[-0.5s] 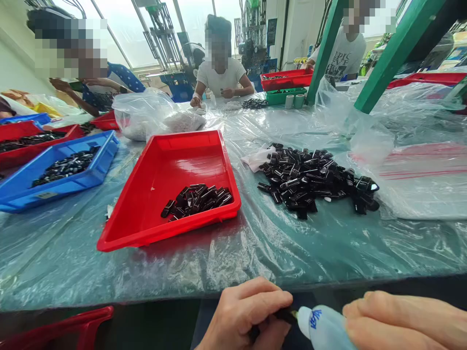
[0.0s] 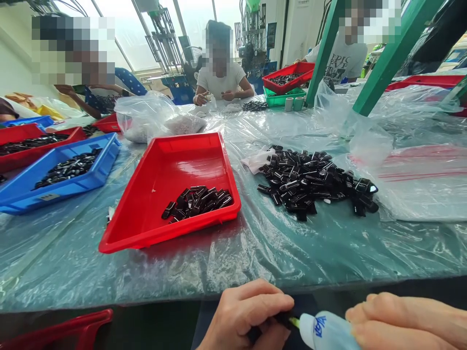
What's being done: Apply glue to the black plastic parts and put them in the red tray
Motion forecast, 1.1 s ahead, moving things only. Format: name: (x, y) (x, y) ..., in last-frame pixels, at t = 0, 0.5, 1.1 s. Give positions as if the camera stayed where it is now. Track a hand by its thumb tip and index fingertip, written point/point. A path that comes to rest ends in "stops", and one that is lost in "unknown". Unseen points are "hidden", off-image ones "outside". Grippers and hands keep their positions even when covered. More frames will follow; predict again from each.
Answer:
translucent glue bottle with yellow-green nozzle: hidden (364, 260) (344, 215)
black plastic part: (283, 319) (234, 258) hidden
left hand: (279, 324)/(302, 305) (238, 262)/(246, 248) (241, 205)/(249, 200)

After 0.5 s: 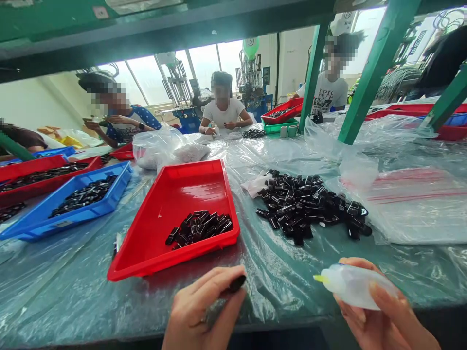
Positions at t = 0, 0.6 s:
translucent glue bottle with yellow-green nozzle: (356, 287) (339, 240)
left hand: (238, 289)/(246, 274) (241, 232)/(248, 227)
right hand: (366, 280)/(350, 269) (361, 233)/(338, 231)

